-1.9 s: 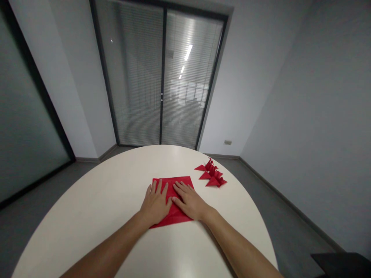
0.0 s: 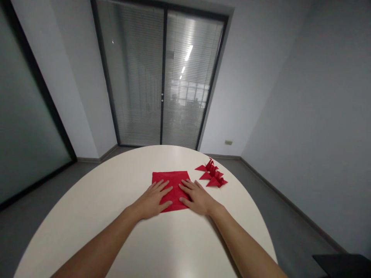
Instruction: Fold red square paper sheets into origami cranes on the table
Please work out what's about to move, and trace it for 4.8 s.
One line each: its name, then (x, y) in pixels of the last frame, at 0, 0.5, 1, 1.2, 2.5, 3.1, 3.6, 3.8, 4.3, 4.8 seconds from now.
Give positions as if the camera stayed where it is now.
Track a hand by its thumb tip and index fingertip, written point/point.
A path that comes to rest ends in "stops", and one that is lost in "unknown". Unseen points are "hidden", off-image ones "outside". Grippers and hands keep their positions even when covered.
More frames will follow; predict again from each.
left hand: (172, 203)/(173, 188) (170, 204)/(172, 196) (168, 205)/(171, 194) (163, 202)/(167, 197) (158, 183)/(159, 186) (156, 185)/(153, 172) (170, 198)/(172, 186) (175, 200)/(178, 186) (168, 195)/(165, 184) (174, 196)/(175, 185)
right hand: (180, 200)/(178, 185) (179, 210)/(177, 188) (184, 201)/(177, 191) (185, 201)/(178, 193) (188, 185)/(188, 187) (189, 186)/(192, 171) (188, 187)/(184, 176) (175, 197)/(172, 182) (179, 195)/(182, 181) (178, 197)/(183, 182)

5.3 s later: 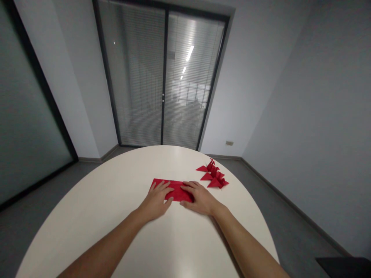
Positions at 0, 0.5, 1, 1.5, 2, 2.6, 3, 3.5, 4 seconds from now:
left hand: (172, 198)/(174, 190) (172, 198)/(177, 196) (173, 198)/(176, 198) (173, 197)/(173, 199) (167, 198)/(172, 199) (168, 194)/(168, 197) (167, 189)/(168, 185) (168, 189)/(167, 173) (174, 198)/(178, 187)
right hand: (182, 203)/(180, 186) (183, 206)/(180, 189) (183, 208)/(180, 189) (182, 206)/(181, 191) (184, 203)/(180, 197) (186, 199)/(183, 197) (186, 189)/(184, 188) (188, 188)/(183, 185) (188, 189)/(185, 179)

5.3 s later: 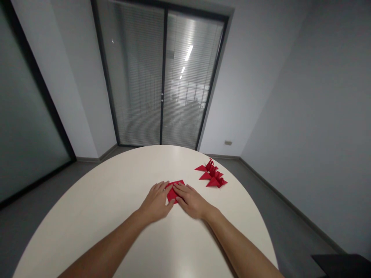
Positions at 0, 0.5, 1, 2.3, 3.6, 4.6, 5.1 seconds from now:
left hand: (173, 199)/(173, 185) (169, 199)/(171, 186) (171, 200)/(174, 188) (173, 207)/(178, 194) (172, 204)/(175, 191) (165, 186)/(166, 178) (167, 183)/(166, 179)
right hand: (177, 197)/(171, 187) (179, 197)/(176, 185) (180, 196)/(178, 184) (180, 197)/(178, 184) (177, 201)/(173, 195) (180, 191)/(176, 180) (181, 189)/(181, 176)

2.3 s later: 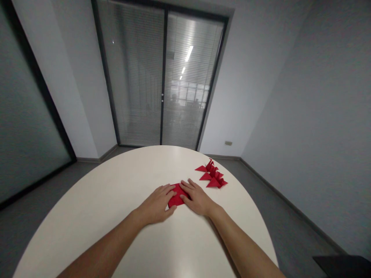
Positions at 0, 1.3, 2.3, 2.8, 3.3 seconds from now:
red square paper sheet: (177, 195) (174, 192) (173, 194) (174, 198) (179, 204)
left hand: (175, 206)/(180, 193) (173, 203)/(176, 190) (166, 185)/(167, 177) (168, 182)/(167, 178) (163, 184)/(164, 181)
right hand: (182, 196)/(180, 183) (179, 201)/(174, 194) (181, 190)/(178, 180) (183, 188)/(182, 176) (182, 191)/(183, 176)

